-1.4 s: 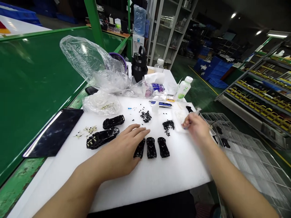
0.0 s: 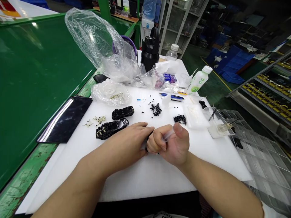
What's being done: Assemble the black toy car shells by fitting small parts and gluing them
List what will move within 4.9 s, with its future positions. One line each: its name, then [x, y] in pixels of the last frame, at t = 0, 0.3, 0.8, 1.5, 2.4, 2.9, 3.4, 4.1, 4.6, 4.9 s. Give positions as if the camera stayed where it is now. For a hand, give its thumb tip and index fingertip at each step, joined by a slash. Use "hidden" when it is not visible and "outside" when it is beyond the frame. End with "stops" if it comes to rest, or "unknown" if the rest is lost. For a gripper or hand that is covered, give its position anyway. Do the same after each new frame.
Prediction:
glue syringe: [168, 135] [168, 135] [216, 118] [186, 130] [174, 135] [174, 135] [171, 139] [260, 113] [168, 139] [162, 140]
left hand: [151, 147]/[153, 147] [150, 147]/[154, 146] [144, 148]/[156, 133] unknown
right hand: [176, 121]/[168, 149] [176, 122]/[169, 149] [210, 119]/[197, 129] [206, 117]/[180, 146] [186, 119]/[174, 149] [185, 121]/[174, 150] [178, 129]/[167, 155] [246, 111]/[237, 119] [189, 119]/[167, 157] [176, 121]/[160, 158]

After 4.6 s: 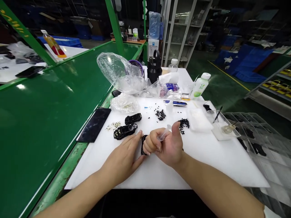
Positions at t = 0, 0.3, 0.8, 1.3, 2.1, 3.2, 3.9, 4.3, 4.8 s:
glue syringe: [163, 134] [159, 136] [154, 137] [153, 140] [210, 116] [158, 137] [156, 144] [172, 126] [193, 115]
left hand: [144, 155]/[144, 133] [144, 156]/[143, 134] [142, 156]/[145, 138] [142, 156]/[146, 147] [145, 156]/[147, 136] [143, 157]/[148, 141] [143, 156]/[149, 143] [142, 156]/[147, 139] [140, 153]/[144, 134]
right hand: [178, 119]/[163, 149] [169, 121]/[159, 150] [161, 123]/[157, 150] [155, 131]/[156, 153] [208, 110]/[209, 114] [167, 123]/[160, 151] [158, 133]/[159, 155] [170, 126]/[169, 134] [203, 110]/[216, 99]

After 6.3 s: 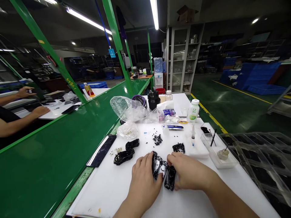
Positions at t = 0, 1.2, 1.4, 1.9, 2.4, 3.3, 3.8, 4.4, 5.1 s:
black toy car shell: [162, 170] [157, 178] [158, 178] [159, 177] [164, 173] stops
black toy car shell: [170, 178] [160, 190] [159, 190] [165, 187] stops
tiny gold parts: hidden hidden hidden hidden [154, 144] [167, 154] [158, 153] stops
left hand: [158, 173]/[154, 153] [127, 130]/[129, 132] [133, 131]/[131, 133] [128, 130]/[128, 131] [150, 145]/[152, 147] [154, 153]/[154, 155] [155, 154]/[157, 155] [159, 152]/[161, 151] [157, 153]/[159, 155]
right hand: [177, 188]/[171, 170] [162, 196]/[165, 184] [163, 198]/[169, 183] [161, 175]/[168, 174] [161, 159]/[160, 160] [171, 139]/[162, 141] [163, 149]/[160, 155] [161, 151]/[163, 155] [161, 153]/[161, 156]

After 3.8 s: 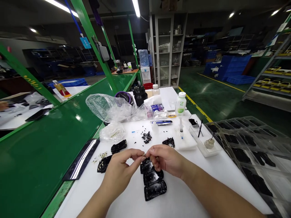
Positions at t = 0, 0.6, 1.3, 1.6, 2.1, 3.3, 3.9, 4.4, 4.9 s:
tiny gold parts: [145, 155] [147, 152] [146, 153] [143, 159] [140, 167] stops
left hand: [142, 156]/[144, 157] [146, 154]/[149, 152] [144, 155]/[146, 157] [138, 163]/[140, 166] [139, 168]/[140, 172] [137, 174]/[141, 171] [139, 171]/[142, 170] [138, 166]/[139, 169] [138, 168]/[140, 169]
right hand: [150, 150]/[147, 157] [148, 153]/[151, 156] [148, 155]/[149, 158] [146, 163]/[146, 164] [153, 179]/[151, 175] [151, 179]/[153, 175] [151, 180]/[153, 176] [150, 181]/[153, 176] [149, 182]/[153, 176]

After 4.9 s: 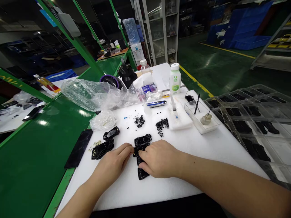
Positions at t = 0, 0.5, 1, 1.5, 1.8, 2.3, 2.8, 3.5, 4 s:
left hand: [129, 153]/[133, 153] [126, 155]/[133, 152] [127, 156]/[132, 151] [131, 153]/[133, 152] [129, 154]/[132, 152] [127, 156]/[132, 152] [129, 154]/[133, 152] [128, 160]/[133, 152] [131, 155]/[134, 154]

